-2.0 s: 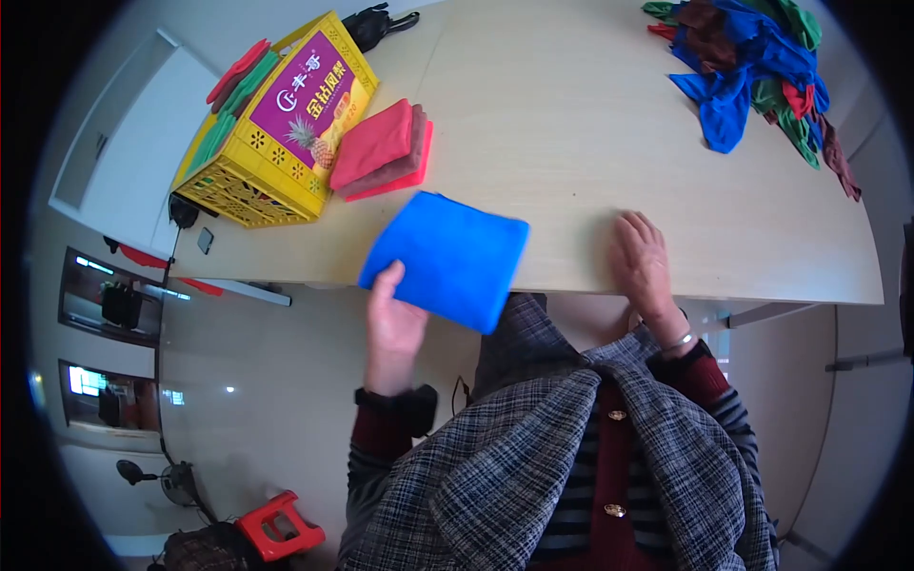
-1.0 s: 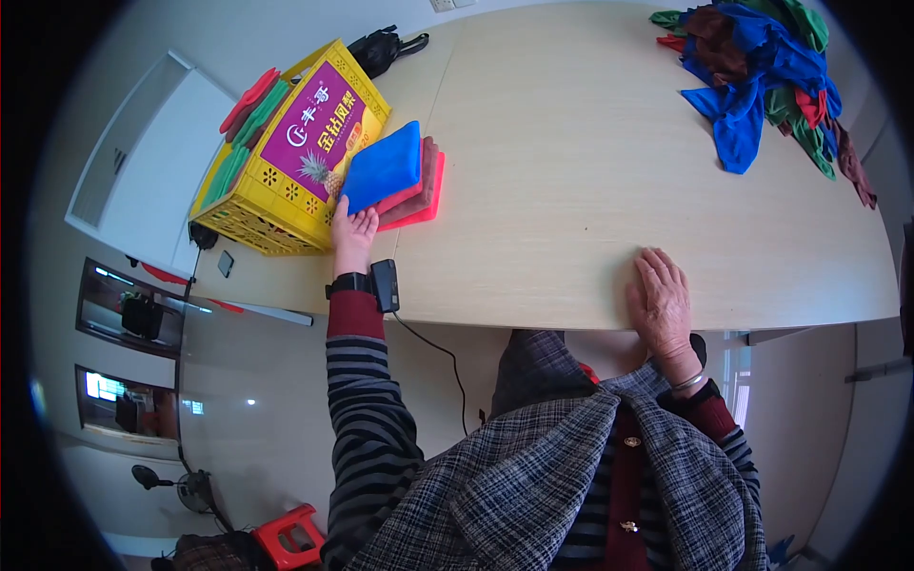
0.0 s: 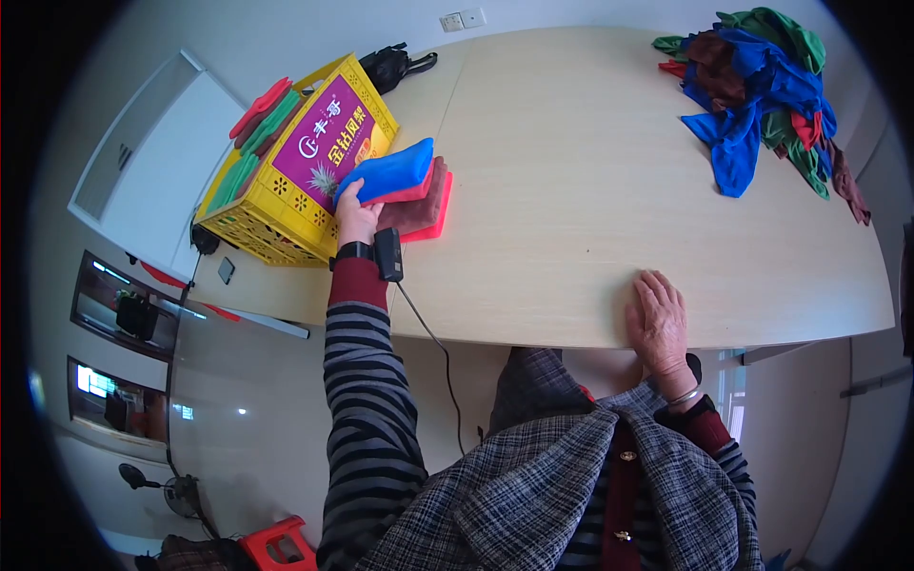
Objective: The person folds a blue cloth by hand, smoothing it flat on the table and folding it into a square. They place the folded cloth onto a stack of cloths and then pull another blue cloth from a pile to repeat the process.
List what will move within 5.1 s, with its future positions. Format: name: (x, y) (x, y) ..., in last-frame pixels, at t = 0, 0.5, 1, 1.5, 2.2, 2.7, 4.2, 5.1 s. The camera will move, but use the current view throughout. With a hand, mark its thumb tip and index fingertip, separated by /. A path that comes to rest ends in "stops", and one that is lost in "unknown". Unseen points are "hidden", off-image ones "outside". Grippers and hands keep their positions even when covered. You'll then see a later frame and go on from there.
folded blue cloth: (387, 173) (390, 176) (389, 185) (390, 186) (394, 182) (392, 188) (410, 180) (415, 184)
folded red cloth: (406, 191) (411, 200) (412, 215) (414, 213) (427, 194) (425, 195) (436, 186) (434, 192)
left hand: (367, 183)/(361, 178) (362, 188)/(362, 187) (365, 200)/(363, 197) (345, 187)/(356, 193) (371, 174)/(375, 172) (368, 182)/(372, 177) (421, 164)/(440, 155) (428, 163)/(449, 156)

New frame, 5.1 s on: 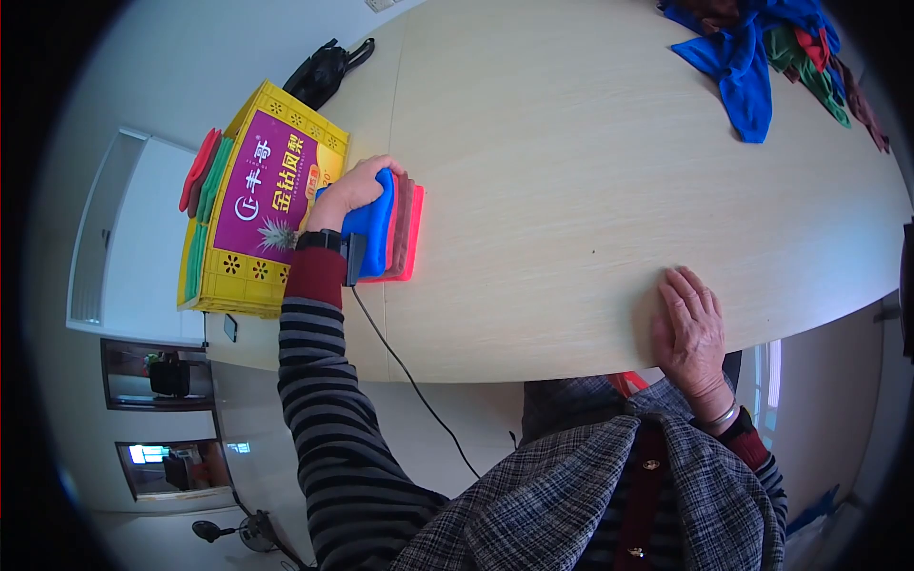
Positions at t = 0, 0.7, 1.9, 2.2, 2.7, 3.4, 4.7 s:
blue cloth: (738, 74) (738, 74) (757, 68) (746, 65) (749, 58) (611, 198) (629, 307)
left hand: (376, 188)/(399, 168) (397, 190)/(404, 162) (757, 134)/(738, 131) (715, 132)/(699, 136) (729, 136)/(717, 136) (464, 386)/(453, 384) (448, 373)/(442, 369)
right hand: (665, 316)/(667, 283) (668, 315)/(670, 284) (725, 313)/(737, 278) (726, 316)/(736, 280) (725, 316)/(735, 279) (715, 310)/(724, 283) (719, 276)/(709, 260)

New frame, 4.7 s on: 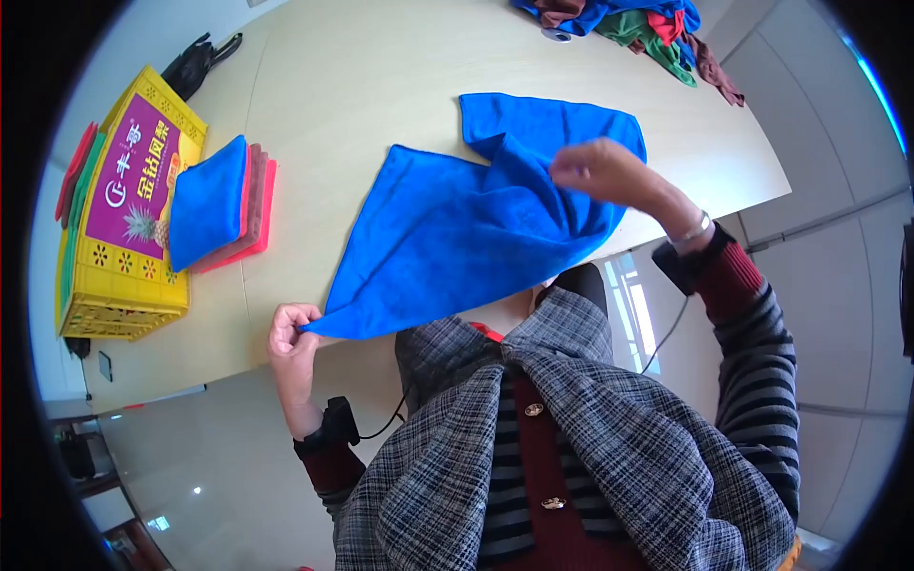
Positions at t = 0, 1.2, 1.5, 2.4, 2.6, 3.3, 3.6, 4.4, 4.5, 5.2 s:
blue cloth: (478, 221) outside (620, 156) (650, 250) (703, 308) (664, 343) (644, 332) (739, 246) (742, 254) (676, 179)
right hand: (560, 182)/(549, 172) (834, 118)/(825, 101) (757, 186)/(747, 174) (673, 170)/(666, 159) (581, 214)/(572, 196) (553, 250)/(534, 226) (548, 211)/(527, 194) (776, 74)/(772, 66) (801, 88)/(796, 78) (803, 97)/(796, 89)

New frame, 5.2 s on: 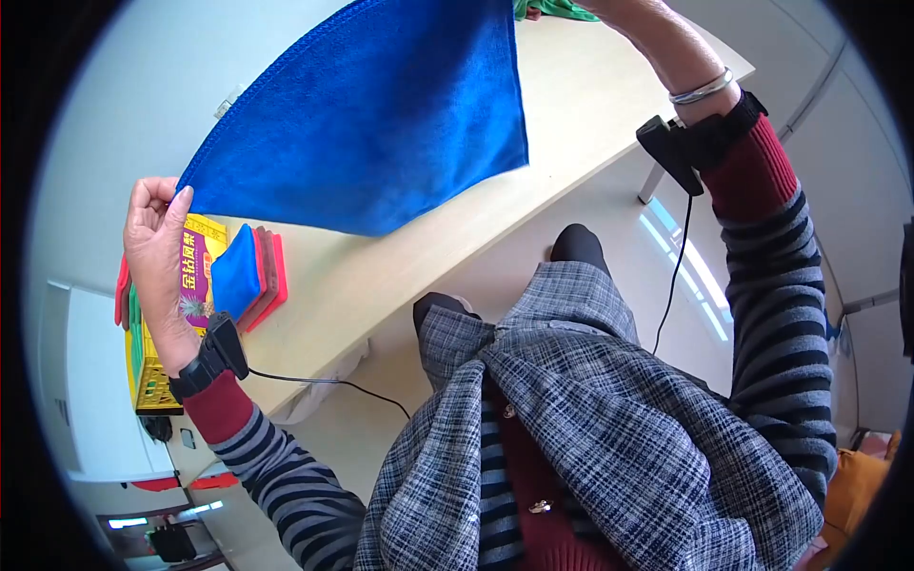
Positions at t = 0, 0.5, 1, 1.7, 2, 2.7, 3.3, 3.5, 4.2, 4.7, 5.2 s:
blue cloth: (393, 114) (383, 126) (402, 67) (440, 177) (437, 179) (443, 173) (442, 178) stops
left hand: (185, 185)/(180, 189) (214, 105)/(219, 98) (287, 72)/(294, 61) (387, 288)/(384, 275) (391, 293)/(387, 279) (391, 293)/(390, 279) (390, 295)/(389, 282) (392, 294)/(391, 282) (391, 284)/(387, 274) (390, 201)/(364, 178) (392, 178)/(366, 155)
right hand: outside outside (470, 98)/(445, 87) (415, 258)/(406, 249) (544, 167)/(551, 159) (558, 153)/(560, 150) (560, 162)/(557, 157) (459, 215)/(454, 199) (481, 142)/(483, 112) (440, 135)/(444, 109) (393, 157)/(391, 133)

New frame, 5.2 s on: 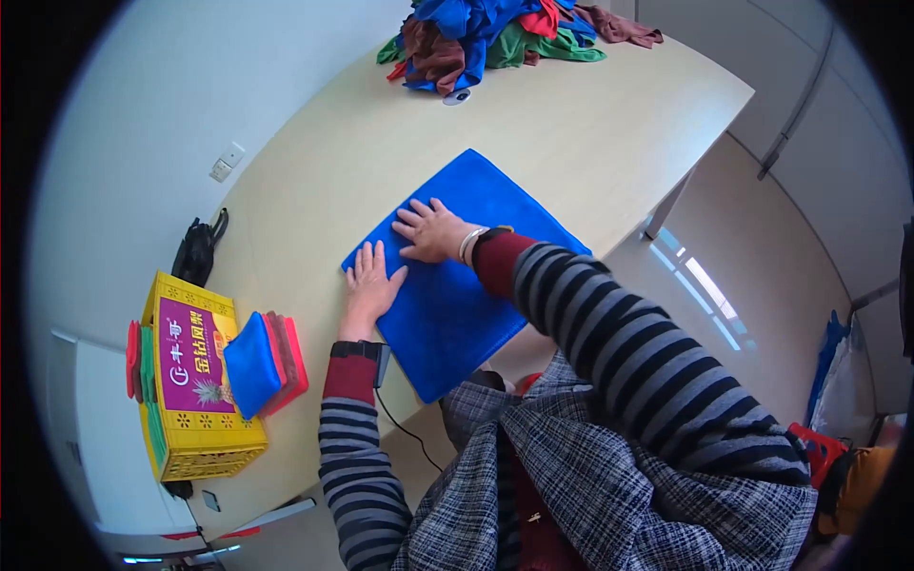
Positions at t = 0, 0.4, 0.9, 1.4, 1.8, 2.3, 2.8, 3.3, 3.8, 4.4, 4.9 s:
left hand: (405, 269)/(375, 243) (404, 265)/(375, 240) (419, 240)/(392, 214) (383, 253)/(355, 238) (426, 292)/(400, 264) (409, 339)/(383, 310) (482, 369)/(456, 336) (444, 387)/(432, 365) (399, 393)/(401, 377) (347, 339)/(347, 338) (358, 310)/(352, 308)
right hand: (405, 248)/(399, 219) (452, 186)/(452, 162) (405, 231)/(400, 203) (464, 184)/(464, 159) (448, 268)/(436, 234) (503, 244)/(495, 212) (459, 342)/(444, 312) (566, 263)/(562, 220) (539, 295)/(513, 271) (498, 223)/(496, 221) (476, 208)/(494, 212)

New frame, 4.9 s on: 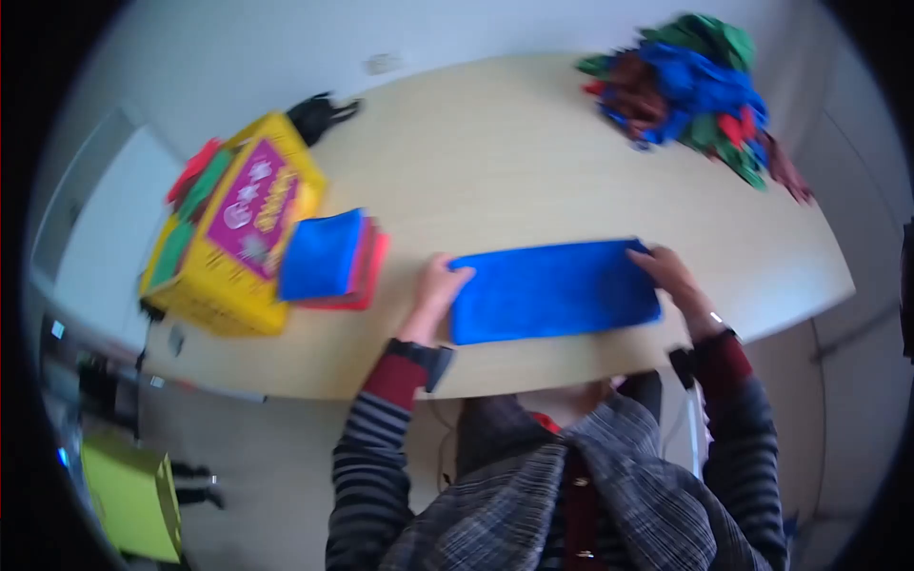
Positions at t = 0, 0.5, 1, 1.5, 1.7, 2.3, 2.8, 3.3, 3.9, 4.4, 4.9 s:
left hand: (468, 273)/(460, 266) (461, 311)/(431, 286) (452, 325)/(434, 298) (456, 333)/(438, 309) (456, 335)/(442, 310) (458, 334)/(446, 311) (514, 337)/(501, 303) (513, 339)/(495, 303) (515, 328)/(499, 292) (499, 327)/(476, 294) (529, 323)/(515, 289)
right hand: (631, 255)/(637, 267) (640, 286)/(646, 278) (640, 293)/(645, 291) (645, 297)/(652, 291) (648, 295)/(655, 288) (652, 297)/(657, 286) (529, 336)/(539, 299) (623, 296)/(633, 264) (581, 299)/(584, 267) (614, 289)/(620, 257) (549, 309)/(547, 277)

